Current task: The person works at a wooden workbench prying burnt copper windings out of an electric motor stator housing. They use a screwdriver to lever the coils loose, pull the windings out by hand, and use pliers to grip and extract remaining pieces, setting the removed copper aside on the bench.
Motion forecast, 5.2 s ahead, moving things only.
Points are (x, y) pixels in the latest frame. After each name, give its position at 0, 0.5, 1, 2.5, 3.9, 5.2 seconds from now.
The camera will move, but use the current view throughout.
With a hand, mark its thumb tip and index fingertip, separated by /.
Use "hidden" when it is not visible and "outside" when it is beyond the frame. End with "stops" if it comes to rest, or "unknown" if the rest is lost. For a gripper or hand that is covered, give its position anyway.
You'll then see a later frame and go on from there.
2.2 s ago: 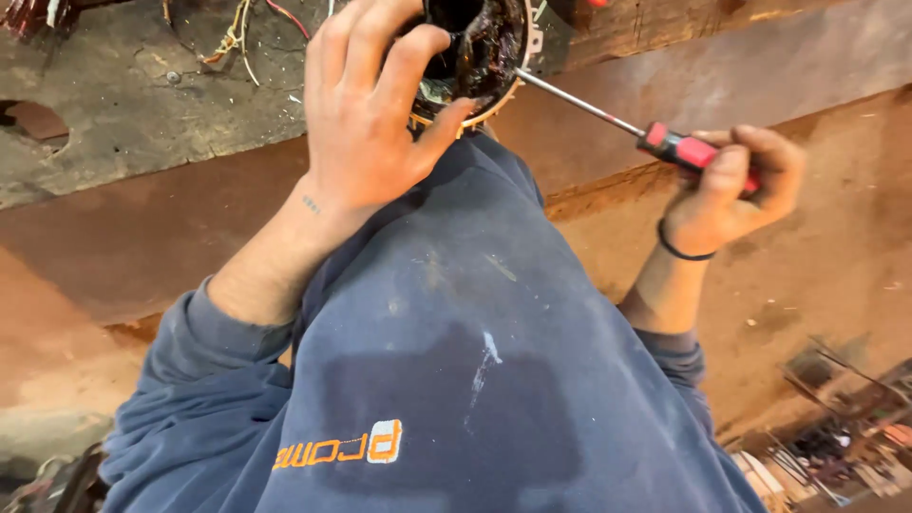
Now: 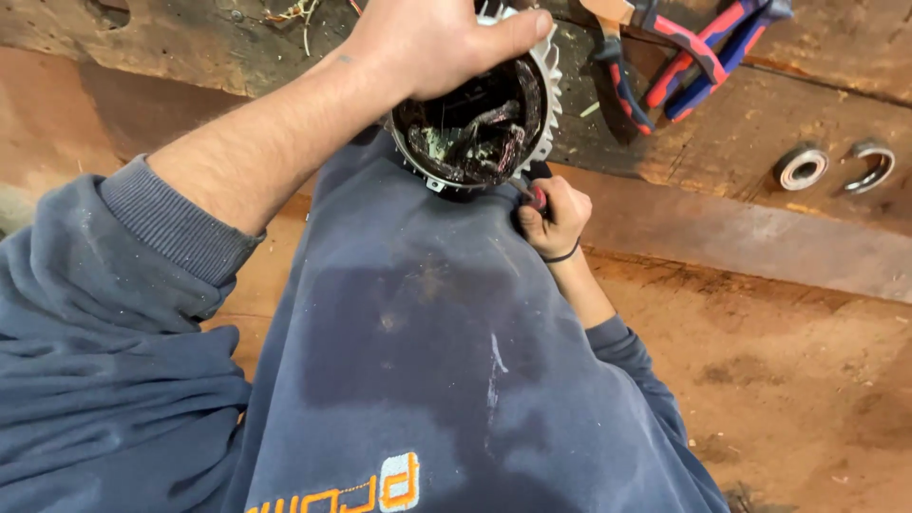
finned motor stator housing: hidden hidden (490, 102) (446, 76) (447, 65) (450, 87)
red and black screwdriver: (530, 195) (529, 186) (628, 110) (581, 98) stops
right hand: (518, 202)/(532, 190) (518, 201)/(536, 179) (618, 140)/(655, 124) (486, 158)/(492, 191) (452, 163)/(486, 172) (482, 133)/(497, 125)

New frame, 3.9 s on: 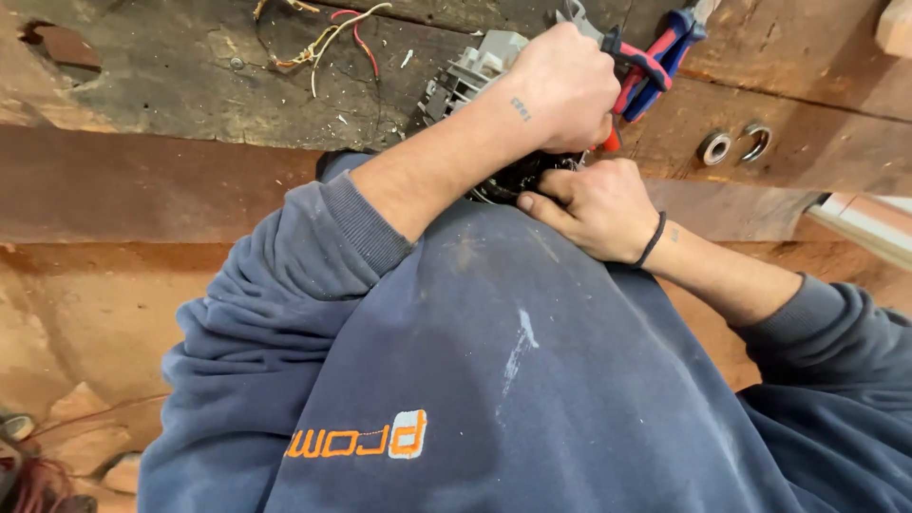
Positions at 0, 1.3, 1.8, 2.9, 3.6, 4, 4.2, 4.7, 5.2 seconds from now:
finned motor stator housing: (502, 125) (502, 142) (502, 135) (482, 120) (476, 106) (479, 109) (479, 107) (477, 114) (488, 131)
left hand: (594, 119)/(571, 108) (590, 126)/(574, 106) (592, 126)/(577, 106) (591, 112)/(578, 100) (579, 110)/(564, 101) (566, 136)/(564, 109) (559, 146)/(561, 124) (565, 160)/(574, 137) (566, 149)/(575, 129)
right hand: (526, 204)/(550, 206) (547, 175)/(557, 166) (512, 216)/(532, 187) (523, 203)/(542, 194) (510, 208)/(529, 194) (496, 206)/(530, 192) (492, 197)/(522, 189) (504, 209)/(540, 208) (691, 308)/(717, 318)

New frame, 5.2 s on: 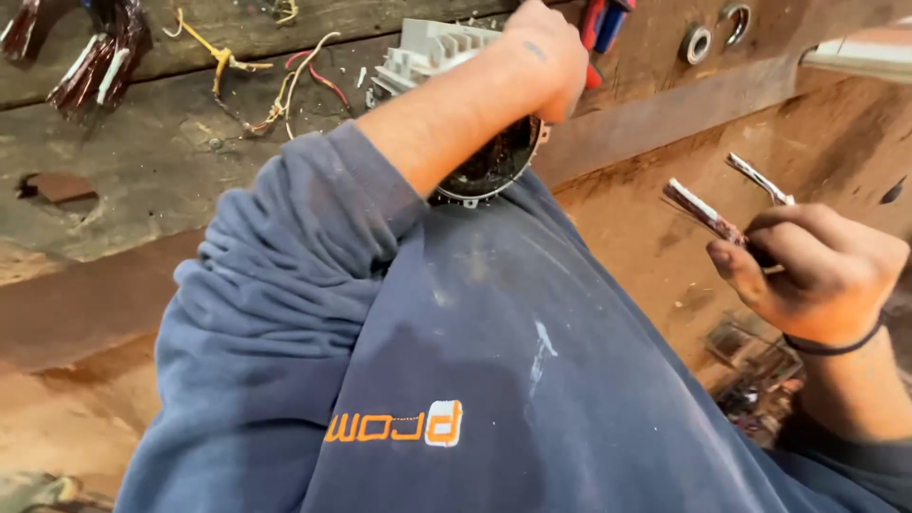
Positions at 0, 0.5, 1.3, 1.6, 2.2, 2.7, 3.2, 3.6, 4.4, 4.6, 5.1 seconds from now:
finned motor stator housing: (463, 114) (486, 121) (486, 121) (553, 87) (536, 98) (535, 79) (529, 88) (520, 86) (491, 81) (478, 49) (478, 54)
burnt copper winding bundle: (741, 228) (460, 161) (80, 95) (169, 98) stops
left hand: (548, 105)/(551, 80) (527, 210)/(602, 99) (318, 128)/(292, 59) (587, 153)/(609, 70) (554, 126)/(551, 71) (561, 152)/(546, 78) (577, 134)/(532, 82) (559, 150)/(527, 92) (512, 146)/(493, 84) (486, 146)/(484, 68) (499, 142)/(504, 76)
right hand: (722, 239)/(753, 240) (521, 209)/(556, 176) (617, 149)/(632, 120) (600, 125)/(607, 77) (569, 104)/(561, 72) (582, 131)/(568, 93) (563, 138)/(550, 110) (536, 184)/(550, 117) (520, 181)/(522, 125) (490, 162)/(483, 116) (476, 128)/(479, 107)

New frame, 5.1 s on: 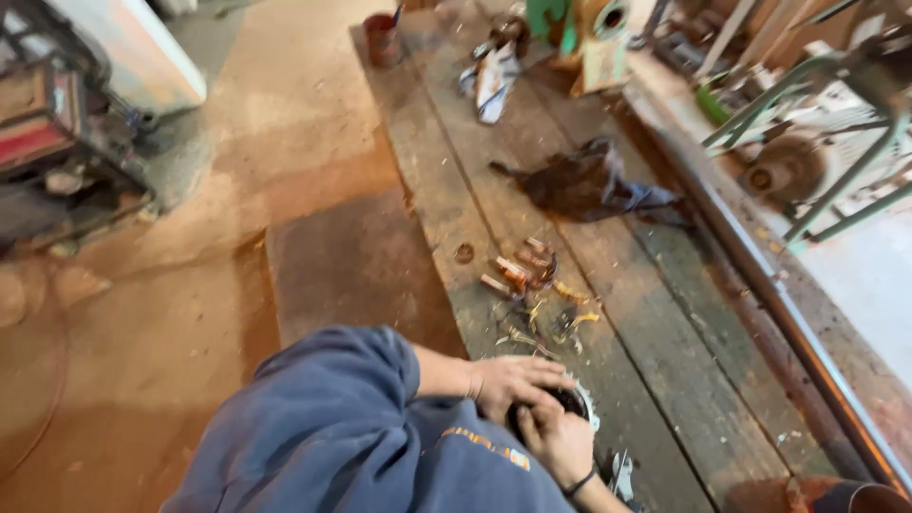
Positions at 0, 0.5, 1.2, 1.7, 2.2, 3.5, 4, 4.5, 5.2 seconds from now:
finned motor stator housing: (560, 409) (524, 410) (497, 403) (509, 408) (528, 400) (524, 394) (538, 396) (552, 380) (574, 355)
red and black screwdriver: outside outside outside outside outside outside outside outside (597, 466)
left hand: (512, 435)/(558, 415) (480, 442)/(532, 405) (448, 411)/(502, 386) (464, 395)/(521, 386) (511, 474)/(518, 483) (513, 463)/(525, 471) (525, 475)/(530, 476) (544, 418)/(546, 407) (553, 377)/(580, 356)
right hand: (522, 410)/(530, 420) (485, 426)/(494, 423) (451, 417)/(462, 428) (461, 401)/(474, 414) (479, 411)/(484, 416) (477, 410)/(483, 418) (489, 405)/(497, 416) (480, 368)/(491, 367) (581, 482)/(600, 486)

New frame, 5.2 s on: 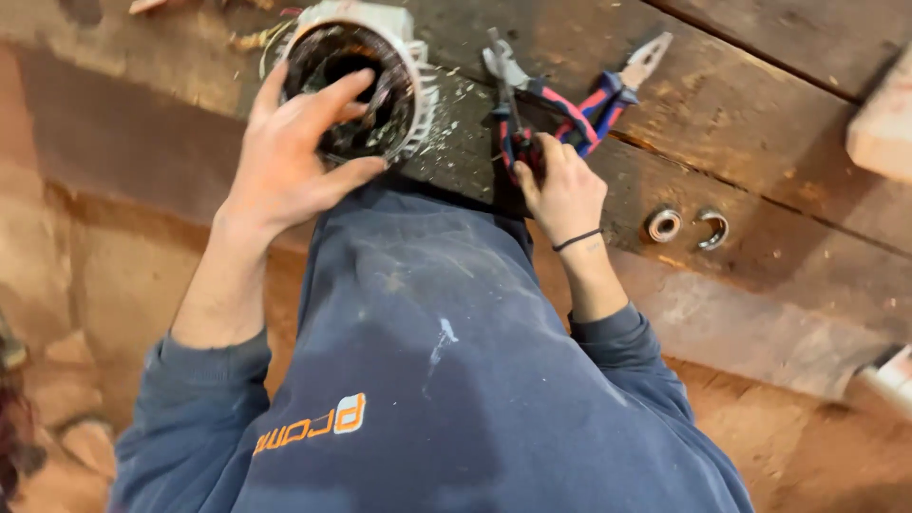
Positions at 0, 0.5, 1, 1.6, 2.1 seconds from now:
finned motor stator housing: (356, 83) (344, 92) (368, 124) (388, 123) (399, 125)
red and black screwdriver: (519, 133) (549, 155) (486, 202) (484, 180) (486, 180)
left hand: (372, 158)/(362, 82) (373, 147)/(370, 50) (364, 118)/(371, 83) (421, 149)/(376, 148) (429, 181)/(393, 163)
right hand: (518, 164)/(538, 141) (549, 182)/(568, 164) (489, 220)/(502, 192) (470, 199)/(491, 183) (472, 195)/(491, 168)

